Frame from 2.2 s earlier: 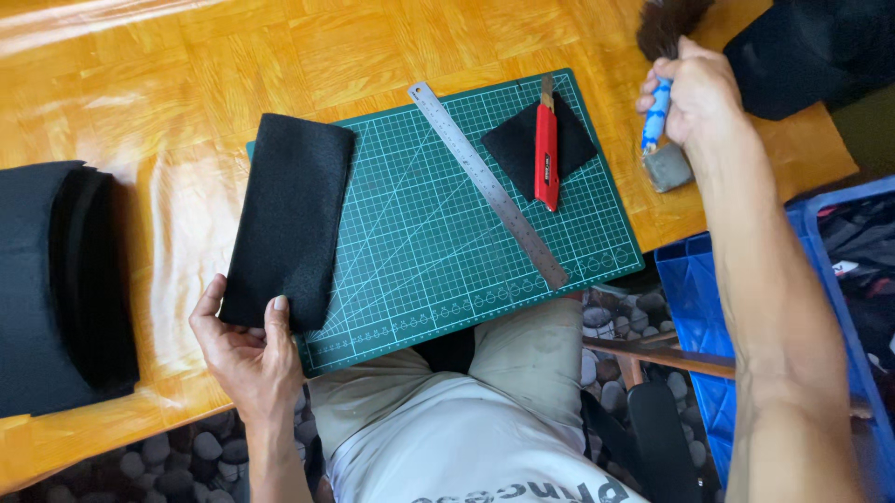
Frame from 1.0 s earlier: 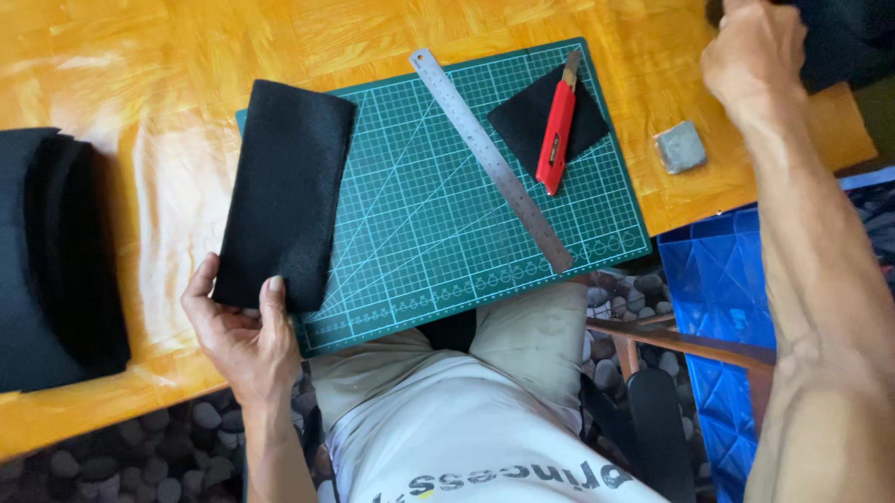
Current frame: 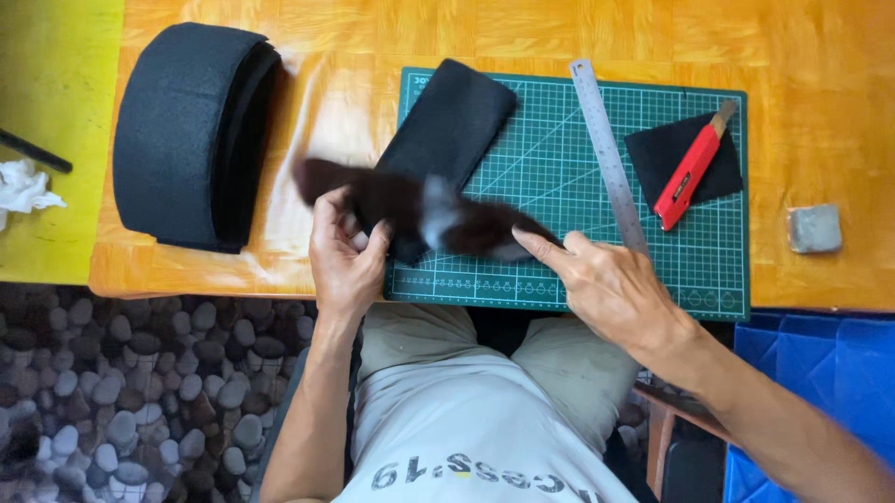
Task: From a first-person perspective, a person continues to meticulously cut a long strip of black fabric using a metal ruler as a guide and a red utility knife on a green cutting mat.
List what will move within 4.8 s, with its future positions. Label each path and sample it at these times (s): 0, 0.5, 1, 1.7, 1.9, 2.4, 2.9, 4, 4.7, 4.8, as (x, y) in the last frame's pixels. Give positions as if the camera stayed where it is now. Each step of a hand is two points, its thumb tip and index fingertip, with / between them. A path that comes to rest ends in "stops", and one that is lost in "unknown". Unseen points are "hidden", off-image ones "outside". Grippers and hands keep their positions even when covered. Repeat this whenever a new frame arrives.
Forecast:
short black fabric piece: (441, 140) (439, 170) (408, 164) (432, 160) (430, 166) (456, 166) (465, 164) (483, 167) (476, 172) (477, 165)
feather duster with blue handle: (454, 221) (630, 104) (507, 135) (554, 126) (733, 62) (532, 19) outside outside (817, 54) (811, 84)
left hand: (378, 224)/(345, 188) (391, 172)/(393, 162) (460, 240)/(449, 221) (462, 242)/(445, 196) (458, 239)/(433, 198) (463, 239)/(450, 200) (469, 242)/(460, 202) (477, 247)/(468, 205) (480, 250)/(465, 204) (478, 246)/(462, 199)
right hand: (583, 247)/(538, 205) (675, 222)/(674, 159) (628, 247)/(578, 204) (666, 206)/(624, 147) (771, 165)/(751, 101) (615, 87)/(591, 45) outside outside (850, 6)/(853, 8) (833, 21)/(827, 25)

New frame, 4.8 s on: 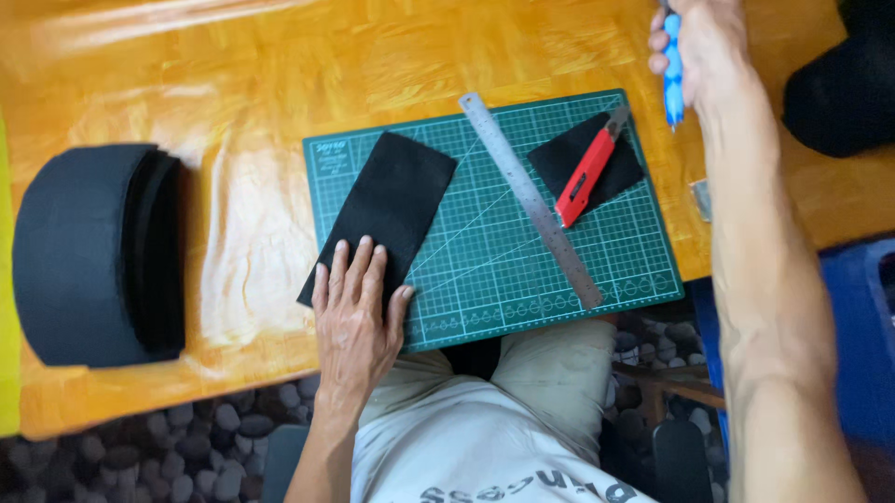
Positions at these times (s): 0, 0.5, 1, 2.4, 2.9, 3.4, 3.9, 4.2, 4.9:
short black fabric piece: (387, 212) (361, 209) (367, 197) (324, 234) (353, 187) (345, 204) (334, 203) (325, 212) (317, 208)
feather duster with blue handle: (673, 63) (453, 145) (395, 262) (416, 202) (501, 114) (400, 231) (448, 123) (429, 153) (447, 151)
left hand: (409, 289)/(382, 248) (388, 285)/(367, 255) (388, 285)/(367, 274) (375, 275)/(345, 249) (291, 264)/(293, 230) (313, 252)/(284, 248) (314, 256)/(278, 242) (290, 232)/(285, 224) (356, 249)/(329, 226)
right hand: (673, 5)/(668, 10) (553, 230)/(500, 194) (538, 267)/(472, 241) (550, 265)/(489, 222) (590, 215)/(567, 165) (523, 258)/(468, 230) (537, 223)/(492, 174) (534, 237)/(502, 193) (550, 246)/(524, 199)

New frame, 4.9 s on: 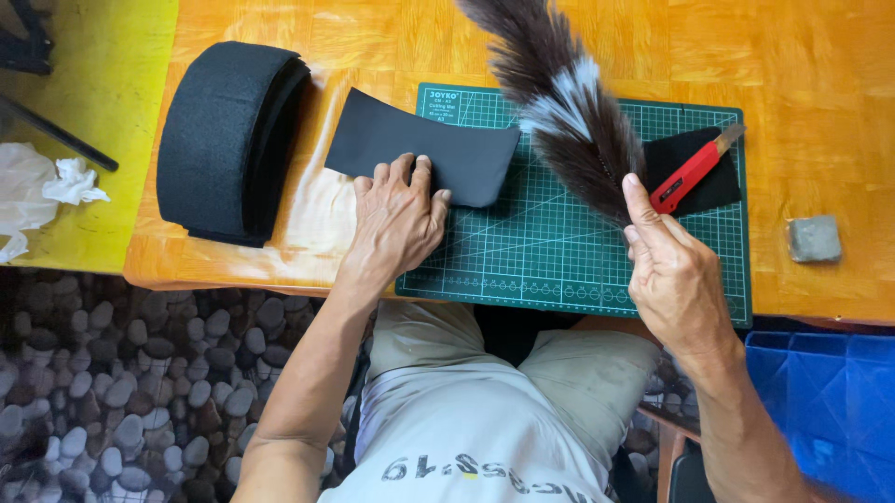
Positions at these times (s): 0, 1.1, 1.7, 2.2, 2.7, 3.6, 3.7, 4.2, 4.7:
short black fabric piece: (422, 147) (409, 159) (187, 152) (397, 162) (428, 197) (432, 196) (427, 196) (377, 177) (194, 111)
feather duster with blue handle: (571, 112) (549, 156) (436, 301) (568, 206) (480, 87) outside stops
left hand: (447, 193)/(426, 167) (402, 192)/(386, 170) (168, 197)/(185, 192) (370, 174)/(363, 167) (415, 195)/(373, 159) (412, 193)/(390, 180) (408, 191)/(386, 177) (348, 234)/(320, 163) (126, 193)/(82, 176)
right hand: (637, 234)/(628, 178) (612, 267)/(589, 209) (579, 344)/(513, 316) (640, 329)/(627, 276) (555, 192)/(541, 144) (549, 8)/outside (487, 37)/(482, 11) (379, 119)/(345, 78) (206, 6)/outside

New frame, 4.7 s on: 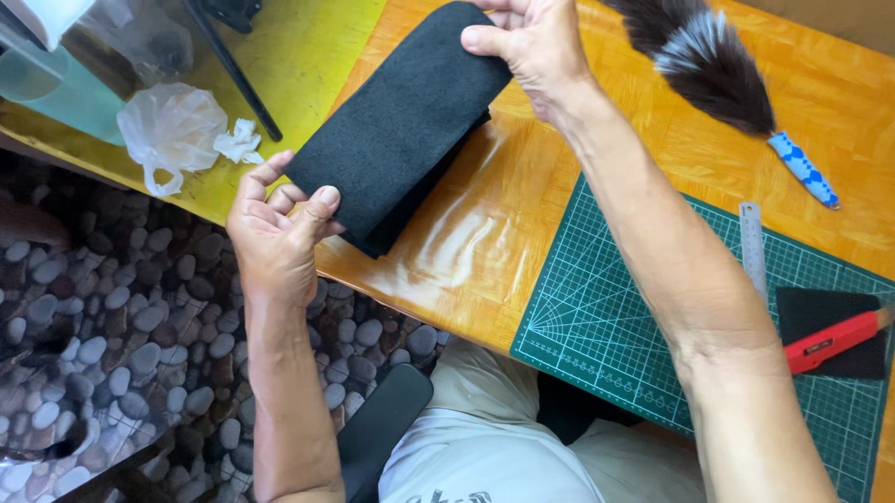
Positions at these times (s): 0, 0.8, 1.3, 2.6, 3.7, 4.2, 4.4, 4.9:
short black fabric piece: (396, 123) (387, 153) (384, 146) (363, 118) (363, 118) (363, 118) (363, 118) hidden
red utility knife: (835, 341) (835, 341) (835, 341) outside (851, 341) stops
small black fabric square: (829, 327) (829, 327) (829, 327) (829, 327) outside hidden hidden hidden
left hand: (333, 191)/(293, 159) (341, 205)/(314, 181) (397, 220)/(347, 192) (689, 379)/(704, 332) (690, 370)/(704, 318) stops
right hand: (462, 42)/outside (439, 80)/(432, 69) (446, 72)/(441, 60) (812, 343)/(878, 338) outside unknown

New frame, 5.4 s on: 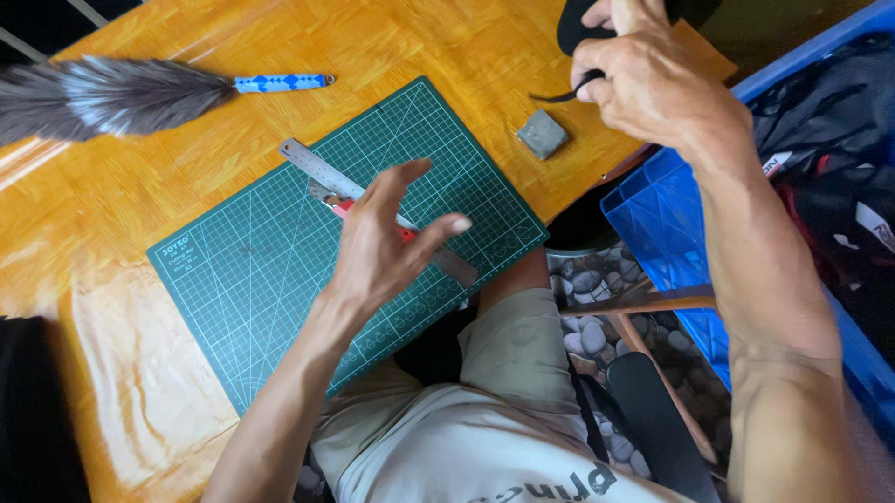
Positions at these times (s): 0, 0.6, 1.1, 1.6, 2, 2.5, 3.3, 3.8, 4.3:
long black fabric strip: (562, 95) (545, 125) (463, 156) (440, 179) (439, 192) (411, 175) stops
small black tape tab: hidden hidden (542, 54) (542, 54) (523, 90) (494, 100) (501, 101) (520, 105) (540, 110)
left hand: (465, 225)/(426, 162) (496, 158)/(479, 167) (399, 213)/(391, 203) (369, 240)/(359, 235) (369, 250)/(343, 241) (493, 136)/(475, 124) (505, 142)/(501, 101) stops
right hand: (590, 89)/(585, 92) (598, 27)/outside unknown

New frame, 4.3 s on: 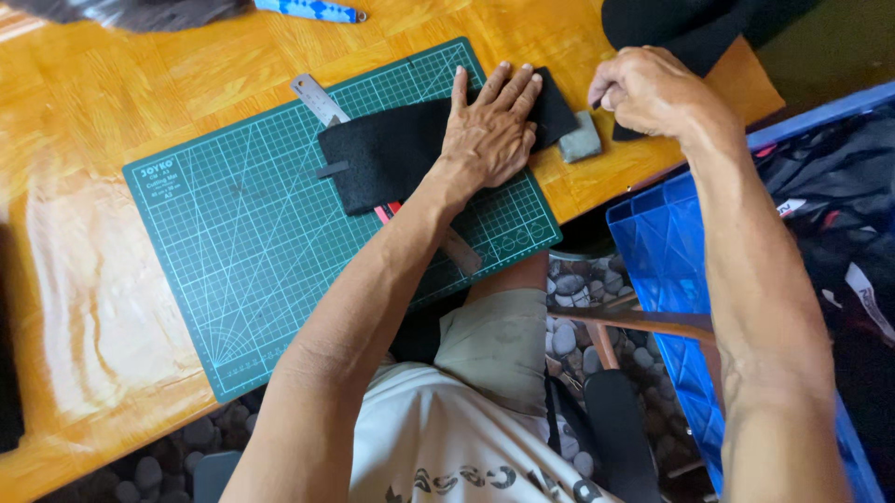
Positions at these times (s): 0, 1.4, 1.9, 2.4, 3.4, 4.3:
long black fabric strip: (436, 142) (431, 155) (465, 174) (264, 202) (260, 276) (267, 280)
small black tape tab: (331, 169) (331, 169) (356, 239) (377, 302) (408, 261) outside
left hand: (534, 125)/(539, 77) (512, 120)/(516, 86) (507, 112)/(474, 69) (170, 165)/(144, 167) (390, 286)/(385, 234) (399, 286)/(385, 227)
right hand: (611, 99)/(589, 102) (613, 149)/(616, 149) (561, 195)/(555, 192) (393, 222)/(397, 180) (408, 267)/(403, 255) (519, 11)/(525, 2)

